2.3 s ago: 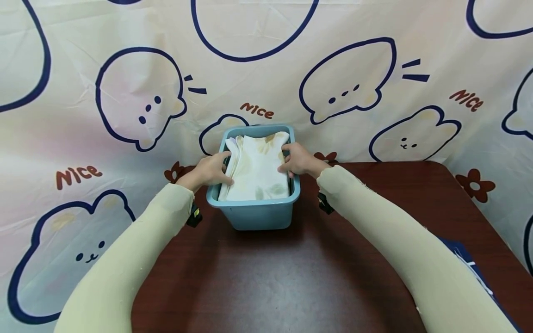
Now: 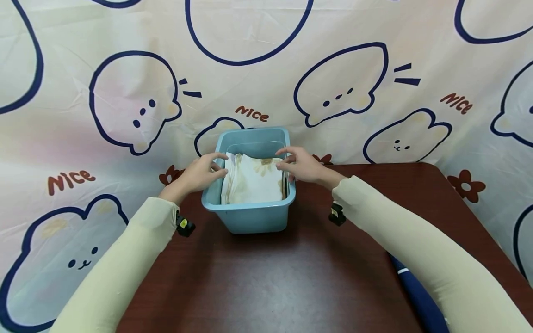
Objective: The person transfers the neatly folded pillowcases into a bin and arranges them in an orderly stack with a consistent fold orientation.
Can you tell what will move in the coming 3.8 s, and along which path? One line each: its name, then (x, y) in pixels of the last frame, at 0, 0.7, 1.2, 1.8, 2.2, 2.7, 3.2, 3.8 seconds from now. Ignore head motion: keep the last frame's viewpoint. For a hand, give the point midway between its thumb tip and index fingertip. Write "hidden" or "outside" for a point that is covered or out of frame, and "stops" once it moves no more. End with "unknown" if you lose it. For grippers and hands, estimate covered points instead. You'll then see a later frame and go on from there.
left hand: (223, 164) (234, 170) (244, 178) (256, 185) (263, 186) (270, 193) (281, 200) (293, 208)
right hand: (270, 159) (289, 169) (305, 178) (326, 190) (338, 192) (352, 195) (371, 199) (390, 203)

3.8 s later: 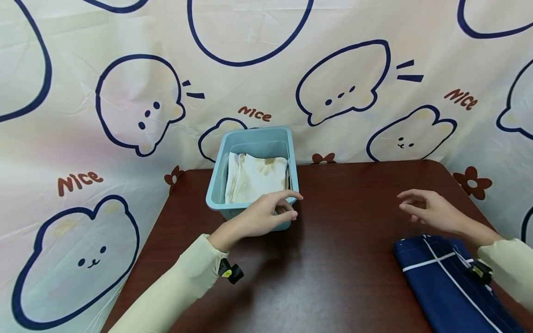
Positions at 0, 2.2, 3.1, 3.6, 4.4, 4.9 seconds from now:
navy folded pillowcase with white stripes: (452, 289) hidden hidden (422, 262) (416, 261) (416, 260)
left hand: (296, 207) (322, 241) (324, 245) (342, 253) (377, 251) (385, 254)

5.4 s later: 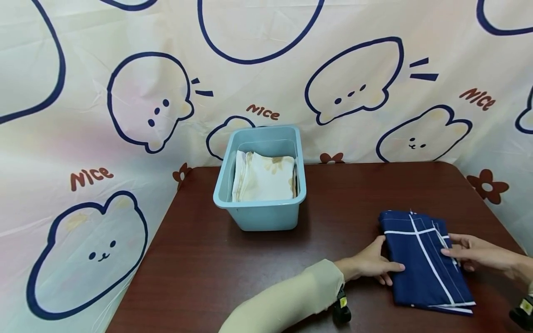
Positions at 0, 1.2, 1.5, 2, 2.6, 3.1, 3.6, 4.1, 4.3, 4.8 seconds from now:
navy folded pillowcase with white stripes: (424, 260) (416, 255) (412, 252) (408, 249) (400, 243) (396, 239) (389, 236) (386, 231) (384, 229) (378, 223)
left hand: (394, 253) (381, 246) (379, 244) (375, 241) (365, 236) (362, 232) (356, 229) (353, 224) (351, 222) (346, 216)
right hand: (435, 244) (430, 237) (428, 234) (425, 229) (416, 225) (413, 220) (405, 217) (402, 213) (400, 209) (394, 204)

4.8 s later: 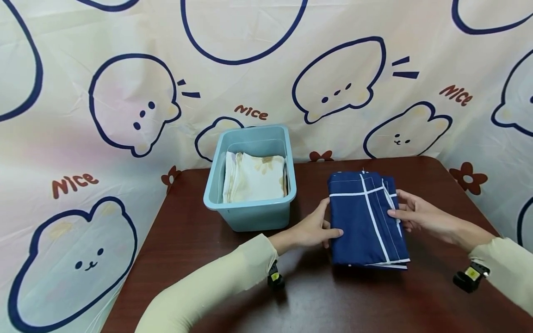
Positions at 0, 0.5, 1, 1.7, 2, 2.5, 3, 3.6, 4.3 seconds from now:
navy folded pillowcase with white stripes: (366, 218) (362, 213) (360, 209) (355, 203) (354, 200) (350, 196) (343, 191) (332, 181) (313, 175)
left hand: (335, 213) (331, 206) (328, 203) (324, 195) (324, 192) (320, 189) (314, 184) (302, 173) (284, 167)
right hand: (381, 199) (378, 194) (374, 190) (369, 184) (368, 181) (365, 176) (356, 171) (345, 162) (325, 154)

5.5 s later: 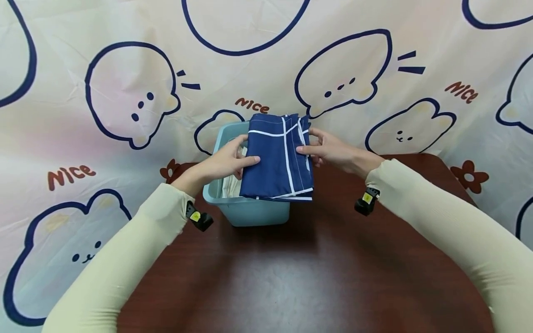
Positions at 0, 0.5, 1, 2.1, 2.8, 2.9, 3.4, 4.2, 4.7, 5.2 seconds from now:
navy folded pillowcase with white stripes: (277, 157) (268, 151) (261, 146) (255, 157) (252, 162) (252, 162) stops
left hand: (252, 146) (241, 140) (236, 136) (229, 148) (229, 156) (229, 156) (229, 158) stops
right hand: (293, 139) (283, 133) (277, 132) (270, 144) (269, 149) stops

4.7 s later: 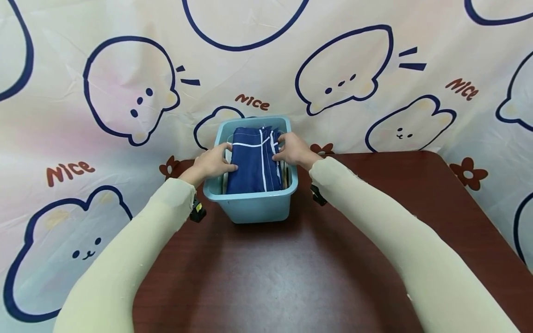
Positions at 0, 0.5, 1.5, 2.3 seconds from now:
right hand: (270, 149) (269, 150) (268, 149) (293, 143)

